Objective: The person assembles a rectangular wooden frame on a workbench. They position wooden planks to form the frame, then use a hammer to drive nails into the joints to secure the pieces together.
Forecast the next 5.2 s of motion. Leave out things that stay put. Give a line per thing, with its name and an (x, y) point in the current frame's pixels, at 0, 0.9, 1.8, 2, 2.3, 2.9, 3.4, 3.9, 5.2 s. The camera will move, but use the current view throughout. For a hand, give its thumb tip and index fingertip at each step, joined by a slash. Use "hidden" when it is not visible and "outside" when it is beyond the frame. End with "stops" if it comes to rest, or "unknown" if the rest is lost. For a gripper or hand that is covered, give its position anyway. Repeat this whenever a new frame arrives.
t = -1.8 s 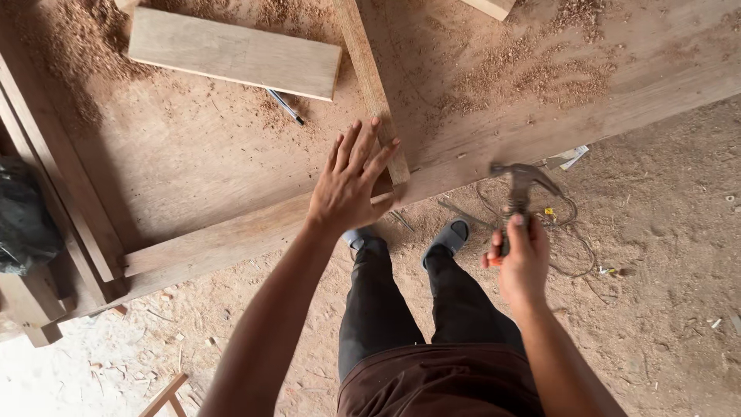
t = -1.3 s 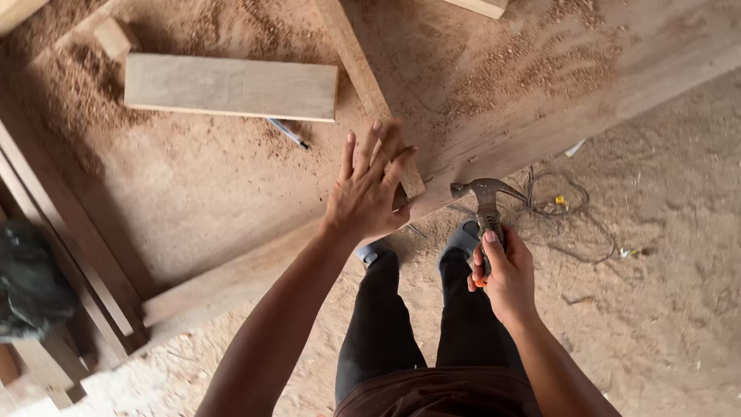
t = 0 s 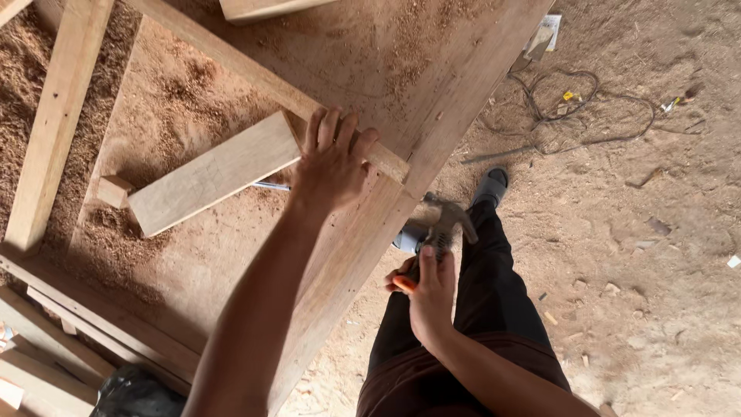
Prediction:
claw hammer with orange and black handle: (439, 235) (431, 252) (434, 241) (462, 231) (452, 140) (424, 124) (424, 123) (420, 124) (435, 115)
three-sided wooden frame: (249, 72) (266, 84) (258, 78) (264, 82) (264, 82) (279, 88) (256, 73) (262, 75) (275, 82)
brown wooden cross rail: (324, 272) (324, 272) (324, 272) (324, 272) (280, 262) (288, 274) (292, 281) (296, 282) (304, 283)
left hand: (371, 164)/(370, 129) (389, 172)/(370, 126) (396, 209)/(372, 131) (379, 211)/(332, 170) (351, 234)/(326, 210) (358, 232)/(333, 210) (367, 226)/(340, 205) (396, 194)/(358, 175) (396, 197)/(363, 184)
right hand: (432, 248)/(425, 250) (422, 265)/(418, 261) (431, 249)/(423, 252) (452, 243)/(449, 242) (415, 177)/(430, 154) (398, 162)/(415, 142) (400, 154)/(416, 137) (398, 161)/(419, 141) (419, 150)/(430, 137)

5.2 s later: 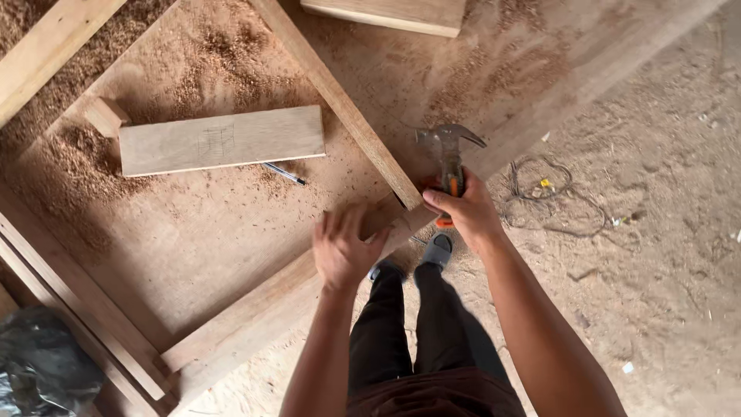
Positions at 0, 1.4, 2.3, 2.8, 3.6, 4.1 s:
claw hammer with orange and black handle: (450, 166) (459, 205) (480, 208) (437, 281) (414, 286) (468, 198)
three-sided wooden frame: (322, 81) (341, 111) (341, 111) (297, 66) stops
brown wooden cross rail: (284, 281) (275, 287) (315, 274) (315, 274) (315, 274) (288, 286)
left hand: (390, 225)/(364, 203) (400, 219)/(369, 207) (400, 214)/(359, 179) (387, 166)/(379, 152) (383, 215)/(353, 169) (368, 234)/(335, 218)
right hand: (426, 191)/(438, 183) (487, 179)/(475, 193) (485, 219)/(467, 222) (437, 284)/(420, 286) (403, 289)/(387, 285) (478, 207)/(464, 208)

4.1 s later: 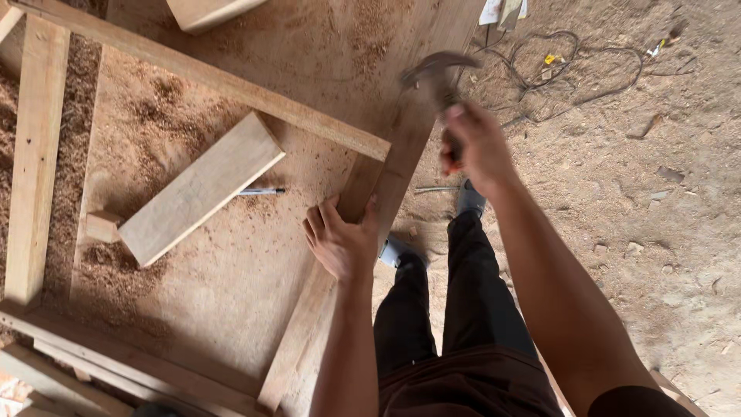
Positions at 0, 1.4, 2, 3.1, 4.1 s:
claw hammer with orange and black handle: (448, 107) (421, 130) (498, 44) (470, 105) (499, 101)
three-sided wooden frame: (208, 76) (229, 87) (245, 97) stops
brown wooden cross rail: (318, 284) (323, 277) (318, 304) stops
left hand: (374, 200)/(336, 201) (392, 162)/(362, 129) (391, 166)/(362, 142) (384, 173)/(361, 148) (383, 174)/(361, 154)
right hand: (461, 109)/(451, 120) (435, 138)/(438, 152) (496, 80)/(476, 97) (493, 101)/(484, 119) (473, 137)/(472, 140)

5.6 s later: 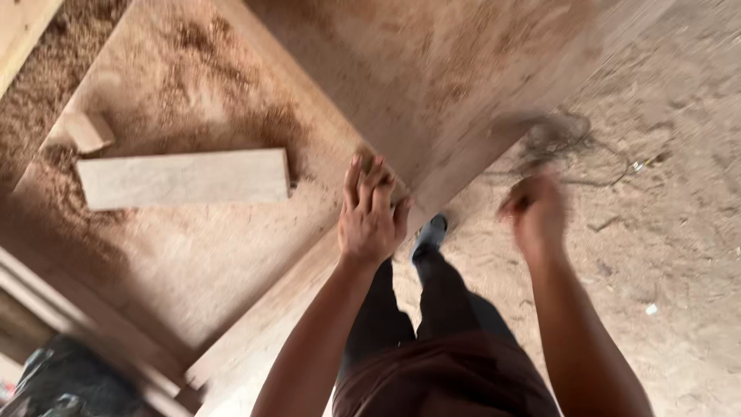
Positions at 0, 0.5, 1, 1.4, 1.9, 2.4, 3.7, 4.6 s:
claw hammer with orange and black handle: (535, 162) (443, 208) (454, 146) (447, 151) (437, 159) stops
three-sided wooden frame: (289, 75) (281, 75) (257, 24) (284, 52) (276, 45) (268, 45) (195, 51) (187, 145)
brown wooden cross rail: (284, 299) (284, 299) (284, 299) (274, 298) (265, 304) (254, 328) stops
left hand: (409, 199)/(389, 182) (407, 200)/(384, 184) (424, 195)/(394, 151) (331, 262)/(304, 240) (344, 247)/(335, 227) (248, 354)/(190, 382) (213, 352)/(192, 369) (246, 357)/(198, 373)
right hand: (513, 185)/(495, 196) (467, 208)/(451, 216) (449, 134)/(461, 164) (424, 178)/(433, 136) (399, 189)/(367, 131) (402, 193)/(363, 151) (366, 213)/(352, 161) (306, 330)/(253, 327)

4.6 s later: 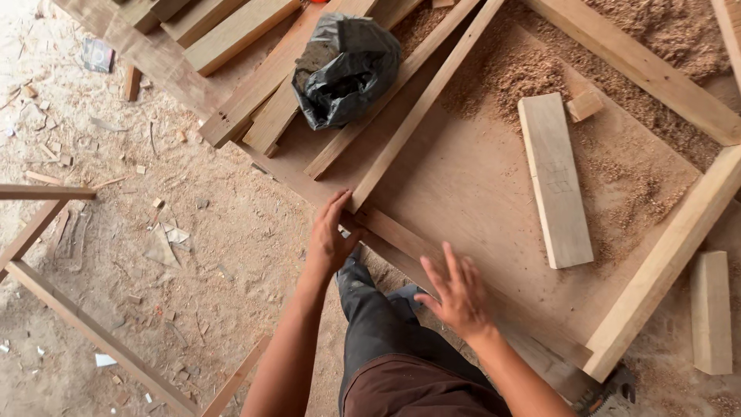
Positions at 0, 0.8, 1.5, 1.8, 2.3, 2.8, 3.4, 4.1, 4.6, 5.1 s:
three-sided wooden frame: (669, 257) (654, 254) (679, 244) (630, 279) (578, 273) (555, 273) (553, 277) (543, 283) (568, 273) (586, 279)
brown wooden cross rail: (472, 287) (472, 287) (472, 287) (472, 287) (437, 270) (430, 273) (442, 269) (445, 271) (451, 273) (457, 277)
left hand: (362, 230)/(348, 189) (362, 231)/(348, 196) (360, 230)/(345, 207) (366, 225)/(348, 204) (368, 221)/(351, 202) (361, 213)/(351, 204) (361, 209)/(352, 198) (361, 215)/(353, 202) (355, 217)/(355, 188) (353, 224)/(364, 194)
right hand: (417, 295)/(431, 255) (506, 291)/(551, 269) (550, 356)/(583, 332) (445, 313)/(460, 274) (396, 233)/(392, 207) (396, 233)/(383, 209) (398, 234)/(384, 211) (396, 233)/(383, 210) (367, 227)/(384, 189) (365, 222)/(368, 181)

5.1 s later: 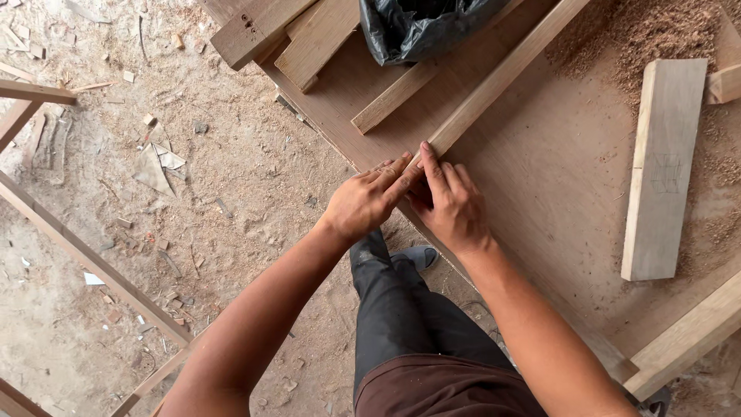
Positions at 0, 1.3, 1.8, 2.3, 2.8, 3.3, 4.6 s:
three-sided wooden frame: (706, 319) outside outside outside outside (734, 284) (733, 282)
brown wooden cross rail: (521, 278) (539, 291) (539, 291) (524, 282) (520, 280) (525, 283) (515, 278)
left hand: (396, 191)/(419, 157) (418, 198)/(395, 168) (415, 192)/(378, 161) (411, 183)/(366, 136) (410, 180)/(368, 143) (408, 180)/(368, 141) (413, 178)/(370, 132)
right hand: (410, 191)/(428, 142) (460, 158)/(489, 110) (494, 147)/(547, 122) (625, 378)/(631, 373) (582, 370)/(622, 367) (588, 367)/(628, 369) (579, 361)/(592, 345)

